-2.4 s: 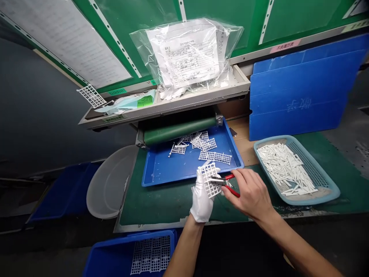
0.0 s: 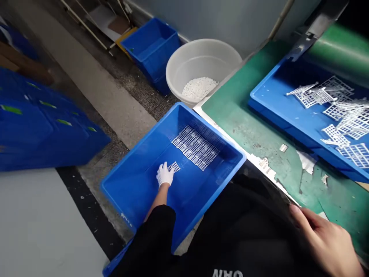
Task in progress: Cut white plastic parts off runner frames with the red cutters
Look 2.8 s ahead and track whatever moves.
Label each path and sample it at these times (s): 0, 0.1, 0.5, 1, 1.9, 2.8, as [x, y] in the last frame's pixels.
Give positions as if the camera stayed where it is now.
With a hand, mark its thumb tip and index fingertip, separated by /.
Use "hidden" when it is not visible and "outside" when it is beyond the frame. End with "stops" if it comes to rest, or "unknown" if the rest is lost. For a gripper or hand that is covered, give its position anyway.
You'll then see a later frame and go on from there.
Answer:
red-handled cutters: [290, 203] [290, 204] [287, 205] [309, 193] outside outside
white plastic grid: [174, 168] [175, 168] [172, 152] [177, 140] hidden hidden
white plastic grid: hidden hidden hidden hidden [327, 94] outside
white plastic grid: hidden hidden hidden hidden [357, 103] outside
left hand: [175, 170]/[169, 164] [176, 174]/[171, 168] [174, 157]/[172, 154] [176, 143]/[175, 147] [327, 104]/[315, 98] outside
right hand: [292, 212]/[291, 215] [291, 214]/[292, 218] [287, 209]/[291, 217] [318, 202]/[309, 215] outside outside

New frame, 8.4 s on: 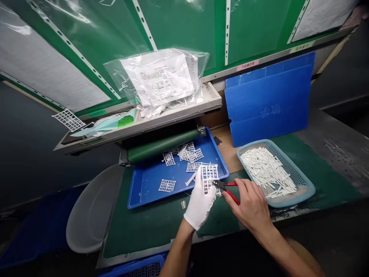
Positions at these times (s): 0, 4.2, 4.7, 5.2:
red-handled cutters: [225, 187] hidden hidden [218, 236]
white plastic grid: [210, 178] outside outside outside
left hand: [214, 185]/[201, 165] outside outside outside

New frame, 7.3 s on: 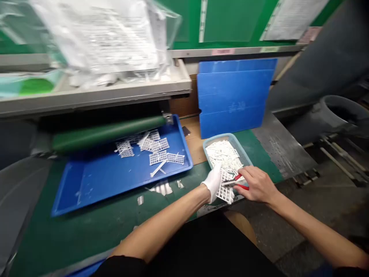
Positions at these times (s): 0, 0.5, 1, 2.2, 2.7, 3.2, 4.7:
red-handled cutters: [236, 182] [219, 205] [202, 229] [168, 263] [173, 231] hidden [201, 193]
white plastic grid: hidden hidden hidden hidden [105, 163] [127, 158] [186, 202]
right hand: [236, 187]/[240, 177] [237, 175]/[244, 192] [198, 233]/[208, 244] outside [172, 240]/[185, 247] unknown

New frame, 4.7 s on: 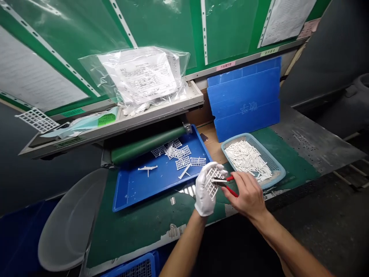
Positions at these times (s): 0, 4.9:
red-handled cutters: [225, 182] [194, 237]
white plastic grid: [213, 182] outside
left hand: [208, 170]/[216, 166] outside
right hand: [225, 187]/[230, 173] [192, 250]/[203, 254]

